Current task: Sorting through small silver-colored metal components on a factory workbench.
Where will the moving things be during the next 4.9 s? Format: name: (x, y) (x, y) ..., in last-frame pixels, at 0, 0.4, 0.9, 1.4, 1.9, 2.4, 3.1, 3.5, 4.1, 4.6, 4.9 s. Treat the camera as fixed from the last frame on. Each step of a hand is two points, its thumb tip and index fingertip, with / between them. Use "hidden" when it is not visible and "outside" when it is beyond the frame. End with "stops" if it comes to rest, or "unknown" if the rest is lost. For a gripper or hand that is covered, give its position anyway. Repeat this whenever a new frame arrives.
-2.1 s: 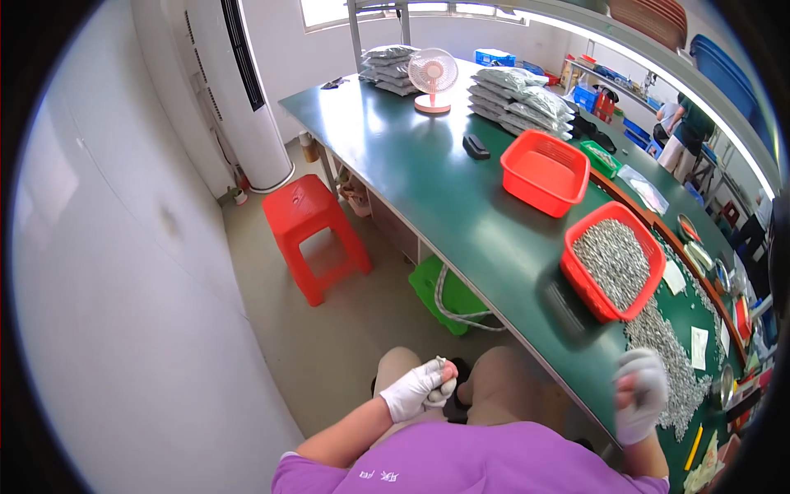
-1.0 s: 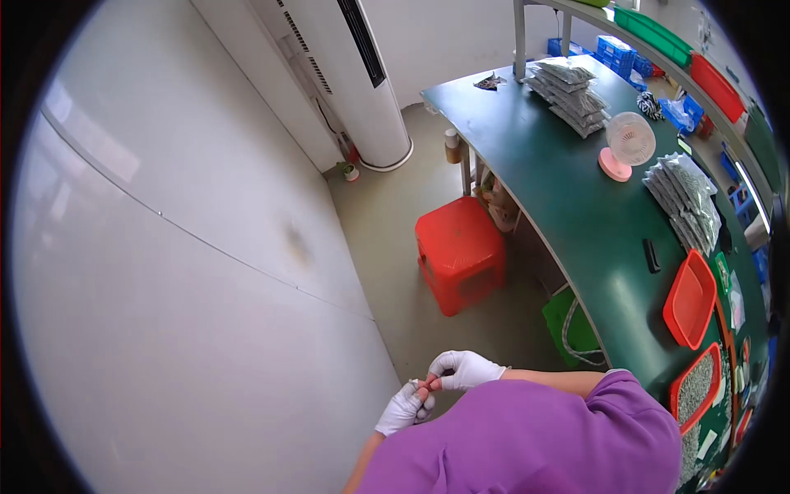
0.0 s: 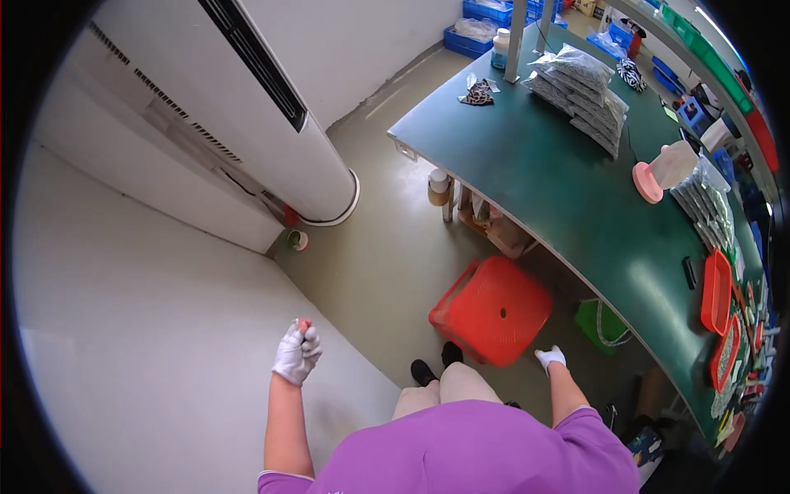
red plastic stool: (494, 311) (494, 312) (411, 279) (410, 55) stops
lower air conditioner louver: (274, 80) (274, 80) (274, 80) (274, 80) (274, 80) (274, 80) (274, 80) (274, 80) (274, 80) (256, 75) (262, 73)
handful of small silver metal components: (302, 329) (325, 353) (302, 356) (275, 297) (292, 321) (272, 268) hidden hidden hidden hidden hidden
left hand: (304, 318)/(310, 324) (325, 347)/(328, 351) (306, 345)/(308, 350) (278, 292)/(279, 296) (294, 314)/(295, 319) (277, 261)/(276, 266) (254, 253)/(254, 258) (250, 259)/(252, 266) (264, 227)/(265, 233) (259, 239)/(263, 244) (260, 226)/(265, 231)
right hand: (536, 353)/(554, 347) (522, 334)/(533, 336) (446, 294)/(452, 297) (409, 193)/(410, 170) (435, 173)/(426, 142) (437, 170)/(428, 145) (444, 175)/(434, 145) (442, 174)/(432, 145) (436, 171)/(431, 145) (270, 95)/(274, 73) (277, 91)/(272, 74)

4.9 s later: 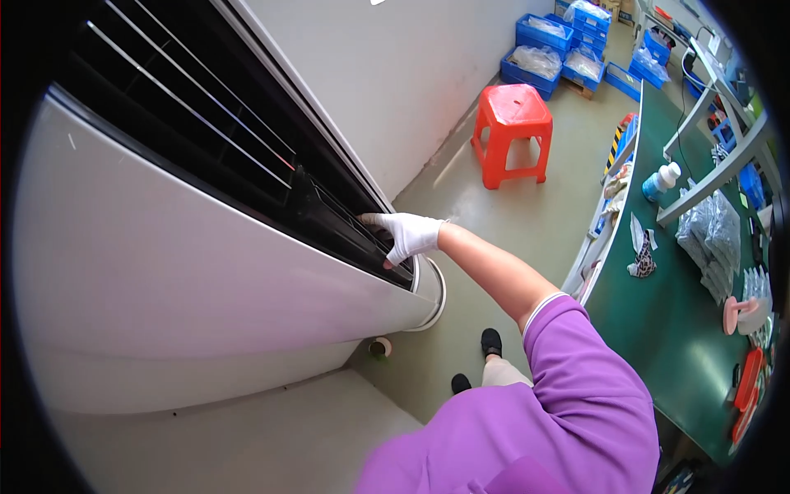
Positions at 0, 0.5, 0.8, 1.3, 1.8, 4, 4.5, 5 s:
lower air conditioner louver: (348, 225) (355, 249) (355, 249) (370, 237) (366, 232) hidden hidden hidden
upper air conditioner louver: (204, 99) (229, 79) (232, 66) (214, 66) (214, 66) hidden hidden hidden
left hand: (374, 405)/(379, 406) (375, 405)/(379, 406) (375, 402)/(379, 404) (379, 404)/(382, 406) (406, 403)/(407, 406) (685, 452)/(680, 453) (676, 463)/(671, 460) (716, 428)/(714, 429)
right hand: (389, 267)/(360, 216) (280, 185)/(265, 94) (277, 154)/(258, 104) (357, 244)/(339, 187) (481, 351)/(478, 336) unknown

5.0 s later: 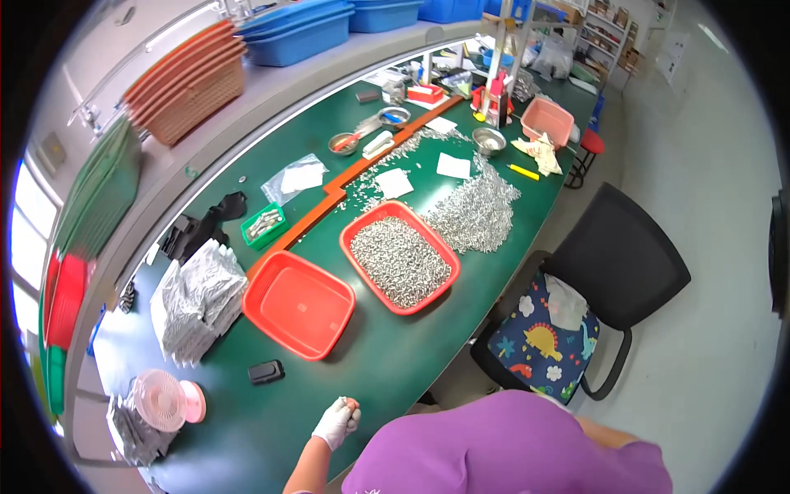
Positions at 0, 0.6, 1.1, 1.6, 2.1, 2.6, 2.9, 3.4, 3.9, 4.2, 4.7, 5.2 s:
handful of small silver metal components: (348, 408) (319, 430) (362, 415) (459, 397) (492, 397) (466, 334) (440, 303) (434, 294) (436, 292) (447, 285) (469, 226) (473, 225)
left hand: (355, 405)/(356, 409) (316, 425)/(323, 428) (358, 415)/(365, 415) (450, 397)/(456, 392) (485, 399)/(489, 393) (460, 331)/(464, 328) (435, 296)/(438, 295) (425, 288)/(432, 287) (426, 289)/(434, 285) (439, 279)/(445, 277) (466, 219)/(467, 221) (473, 222)/(472, 224)
right hand: (521, 401)/(517, 403) (508, 350)/(506, 350) (497, 324)/(490, 331) (480, 323)/(481, 333) (466, 323)/(468, 335) (470, 319)/(469, 324) (516, 281)/(516, 284) (527, 241)/(525, 242) (531, 244)/(529, 246) (526, 233)/(524, 232) (485, 205)/(485, 202) (487, 211)/(488, 207)

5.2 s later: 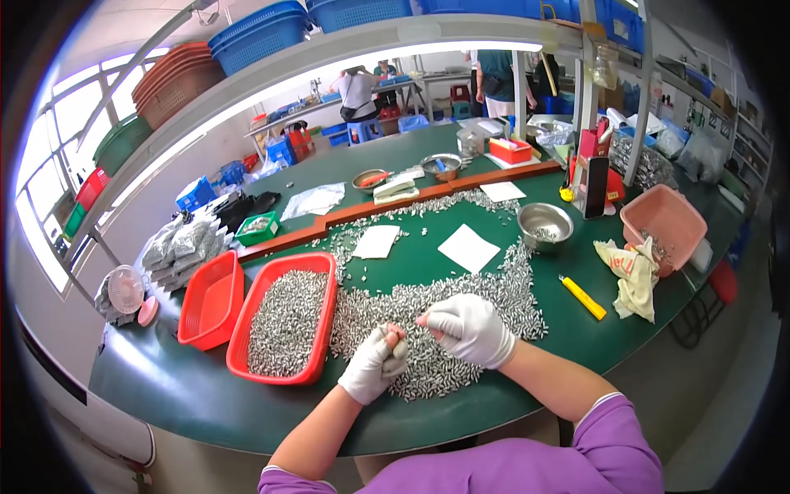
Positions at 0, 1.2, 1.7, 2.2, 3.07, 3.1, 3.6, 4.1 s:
handful of small silver metal components: (394, 338) (410, 349) (410, 353) (409, 349) stops
left hand: (391, 333)/(400, 337) (411, 345)/(417, 349) (414, 348)/(418, 350) (408, 343)/(416, 349) stops
right hand: (433, 329)/(425, 322) (422, 348)/(424, 340) (422, 353)/(418, 341) stops

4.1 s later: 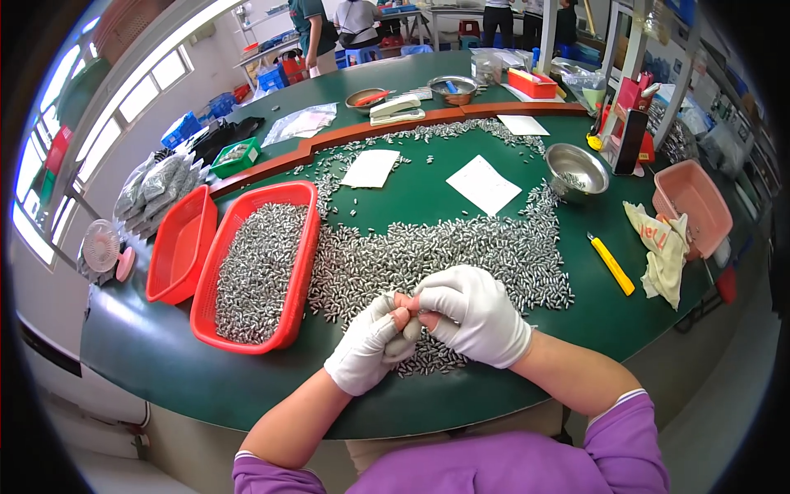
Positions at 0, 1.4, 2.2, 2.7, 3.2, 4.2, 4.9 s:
yellow utility knife: (611, 264) (611, 264) (611, 264) (611, 264) (611, 264) (611, 264) (616, 245)
handful of small silver metal components: (404, 312) (404, 314) (404, 317) (398, 316) (359, 286) (234, 256) hidden
left hand: (404, 309)/(412, 310) (403, 312)/(412, 312) (401, 312)/(412, 315) (396, 311)/(405, 314) (350, 272)/(361, 278) (243, 250)/(235, 248) (442, 391)/(441, 388)
right hand: (425, 316)/(419, 300) (422, 321)/(415, 303) (422, 315)/(422, 304) (422, 319)/(412, 303) (437, 278)/(435, 266) (569, 211)/(573, 189) (617, 247)/(623, 243)

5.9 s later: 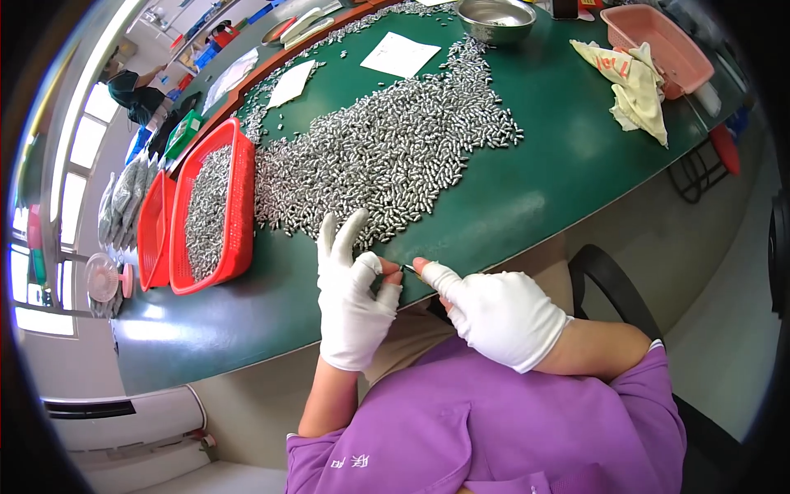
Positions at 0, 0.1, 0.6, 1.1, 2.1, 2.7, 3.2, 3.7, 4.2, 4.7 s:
yellow utility knife: (428, 279) (424, 283) (430, 285) (541, 115) (555, 104) stops
small silver metal component: (402, 268) (400, 269) (407, 272) (366, 222) hidden hidden hidden hidden hidden hidden
few small silver metal components: hidden hidden hidden hidden (307, 183) (325, 185) (335, 189) (325, 186) stops
left hand: (388, 277)/(381, 273) (387, 276)/(378, 276) (394, 277)/(388, 276) (366, 234)/(360, 225) (309, 181)/(306, 174) (317, 184)/(334, 179) (331, 186)/(345, 188) (312, 177)/(340, 190) stops
right hand: (456, 304)/(427, 258) (453, 303)/(424, 258) (456, 297)/(426, 261) (545, 139)/(539, 96) (378, 161)/(372, 154) (358, 175)/(350, 160) (361, 171)/(343, 148) (374, 159)/(367, 148) (348, 190)/(333, 171) (369, 176)/(360, 159)

